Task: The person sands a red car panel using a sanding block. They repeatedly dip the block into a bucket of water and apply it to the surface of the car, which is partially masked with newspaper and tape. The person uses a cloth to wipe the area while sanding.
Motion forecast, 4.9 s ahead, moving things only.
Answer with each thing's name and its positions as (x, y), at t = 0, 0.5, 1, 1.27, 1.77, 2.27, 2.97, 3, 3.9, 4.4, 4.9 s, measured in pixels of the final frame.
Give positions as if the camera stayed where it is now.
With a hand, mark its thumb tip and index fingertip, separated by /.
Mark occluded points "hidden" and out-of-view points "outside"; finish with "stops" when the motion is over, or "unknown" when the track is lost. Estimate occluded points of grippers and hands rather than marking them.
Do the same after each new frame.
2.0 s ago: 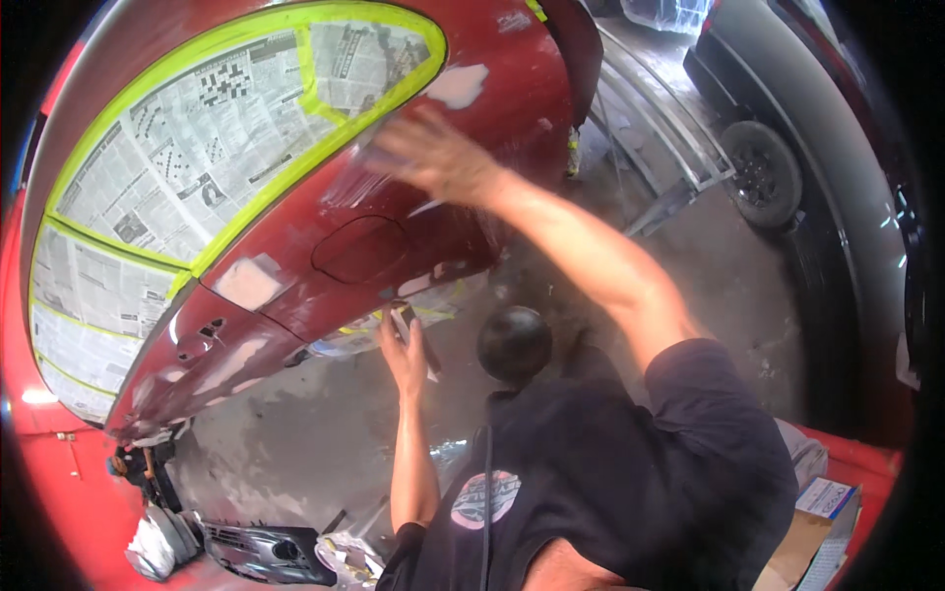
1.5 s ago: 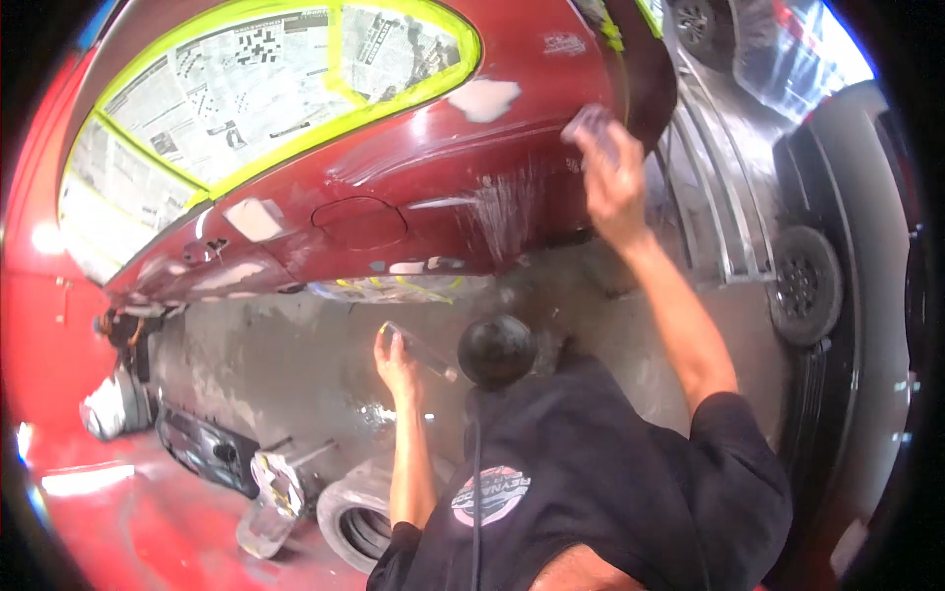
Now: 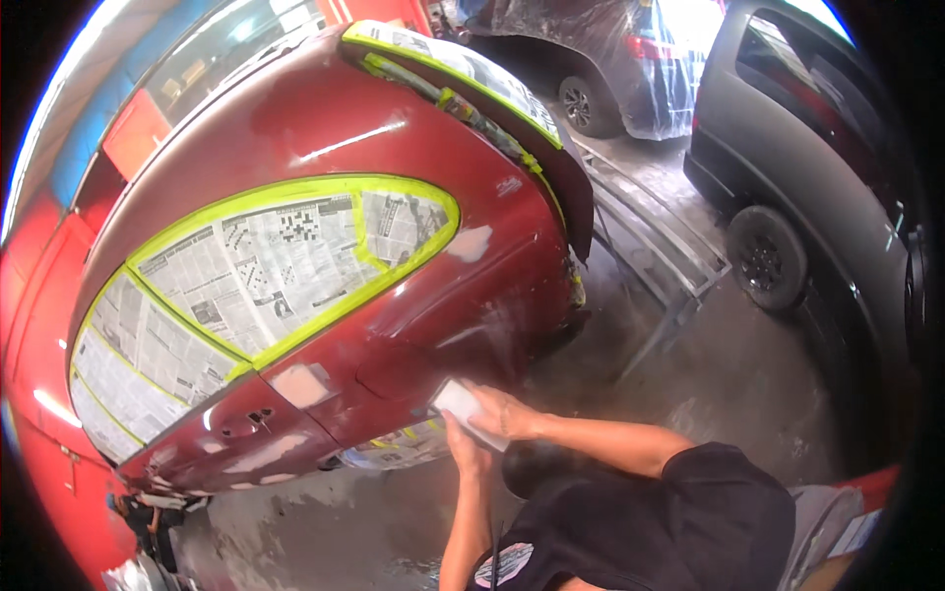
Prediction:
white sanding block: (467, 411) (503, 396) (510, 410) (521, 391) (487, 388) (506, 368) (504, 399) (497, 398) (468, 376) (471, 375) (438, 361)
black sandpaper sheet: (450, 412) (472, 412) (487, 414) (494, 409) (484, 376) (511, 349) (510, 344) (505, 344) (476, 335) (487, 339) (466, 334)
left hand: (441, 411)/(461, 394) (453, 407)/(468, 402) (475, 403)/(479, 402) (469, 409)/(472, 401) (483, 394)/(486, 382) (496, 380)/(500, 372) (500, 389)/(499, 365) (494, 389)/(495, 365) (466, 362)/(468, 332) (475, 365)/(464, 330) (442, 359)/(449, 327)
right hand: (469, 421)/(463, 382) (502, 386)/(487, 396) (505, 402)/(496, 403) (515, 389)/(506, 383) (513, 398)/(501, 383) (521, 392)/(518, 361) (525, 342)/(521, 312) (518, 343)/(513, 316) (474, 347)/(474, 327) (475, 338)/(470, 321) (443, 317)/(462, 302)

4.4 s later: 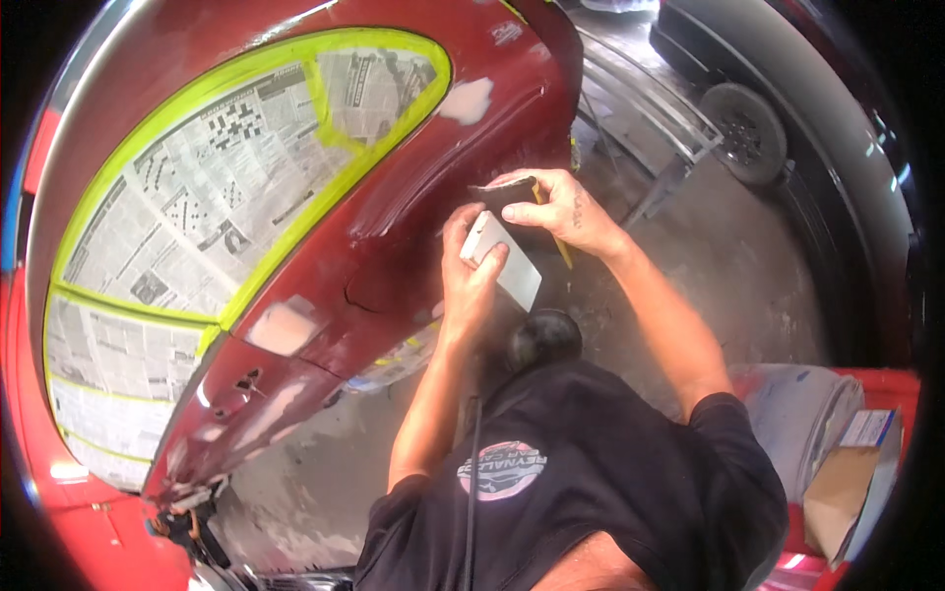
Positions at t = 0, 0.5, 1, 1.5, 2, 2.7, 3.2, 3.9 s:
white sanding block: (502, 262) (457, 251) (437, 243) (382, 276) (375, 285) (371, 288) (368, 292) hidden
black sandpaper sheet: (520, 213) (493, 210) (487, 198) (496, 167) (488, 158) (451, 180) (447, 189) (478, 152)
left hand: (506, 248)/(482, 207) (463, 248)/(463, 207) (441, 241)/(440, 198) (387, 270)/(383, 227) (382, 285)/(379, 241) (380, 289)/(377, 243) (377, 295)/(373, 249) unknown
right hand: (505, 214)/(492, 194) (460, 194)/(475, 173) (459, 159)/(470, 150) (470, 115)/(487, 107) (473, 101)/(480, 103) (450, 126)/(457, 132) (452, 132)/(456, 139) (479, 94)/(487, 99)

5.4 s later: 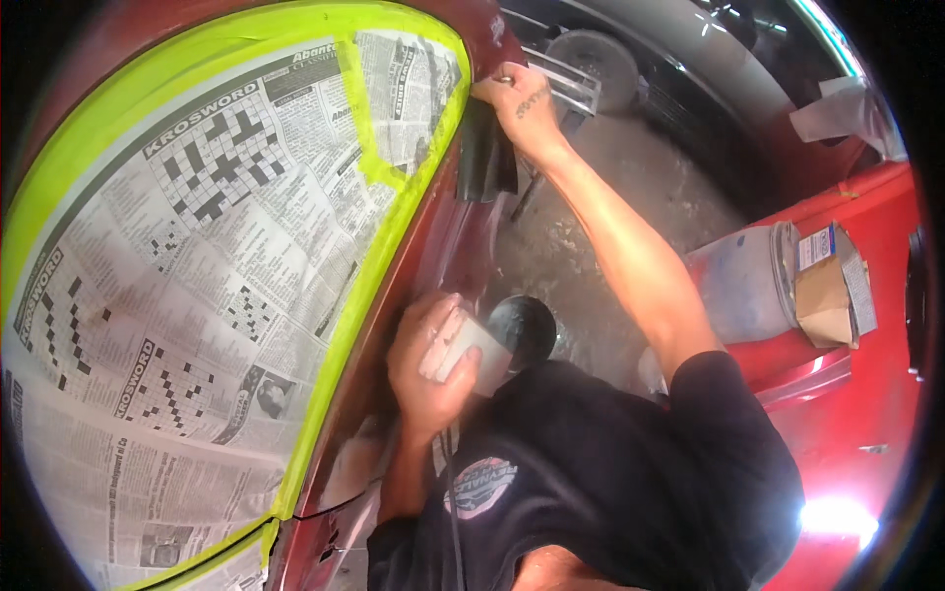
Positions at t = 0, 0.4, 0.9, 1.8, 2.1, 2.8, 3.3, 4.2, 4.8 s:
black sandpaper sheet: (486, 148) (489, 145) (495, 104) (495, 88) (504, 130) (475, 170) stops
right hand: (474, 101)/(480, 101) (473, 79)/(475, 77) (469, 58)/(474, 53) (465, 34)/(472, 28) (476, 76)/(477, 76) (468, 112)/(466, 115) (468, 106)/(469, 111) stops

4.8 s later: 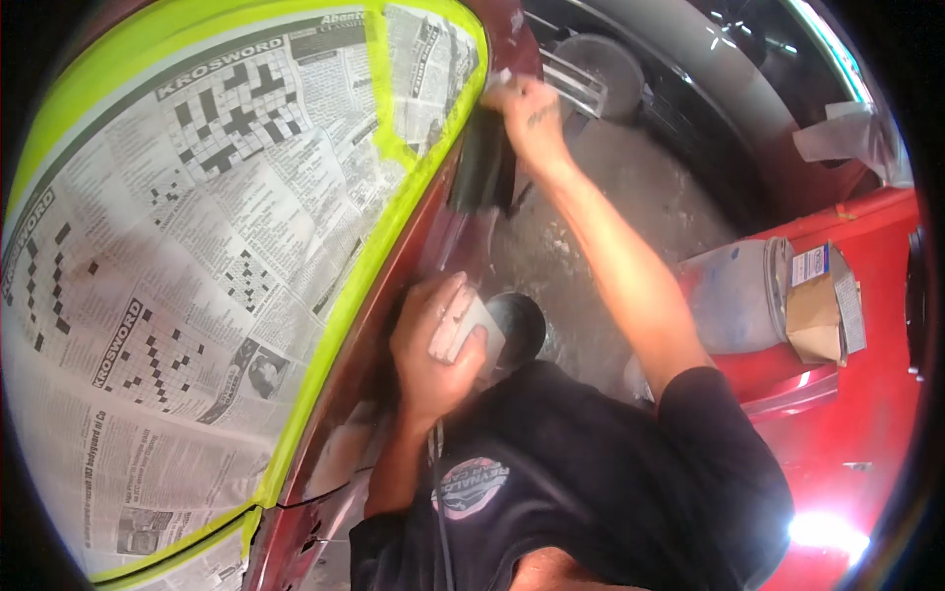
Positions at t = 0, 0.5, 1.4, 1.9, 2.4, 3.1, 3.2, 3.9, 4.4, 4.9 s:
black sandpaper sheet: (483, 160) (473, 183) (476, 180) (484, 159) (480, 156) (478, 153) (469, 181) (486, 151) (473, 176) (469, 180)
right hand: (490, 90)/(484, 98) (480, 108)/(483, 110) (479, 104)/(480, 107) (481, 99)/(480, 105) (483, 94)/(486, 100) (483, 96)/(488, 104) (477, 107)/(480, 112) (479, 91)/(478, 96) (471, 99)/(474, 104) (469, 110)/(470, 112)

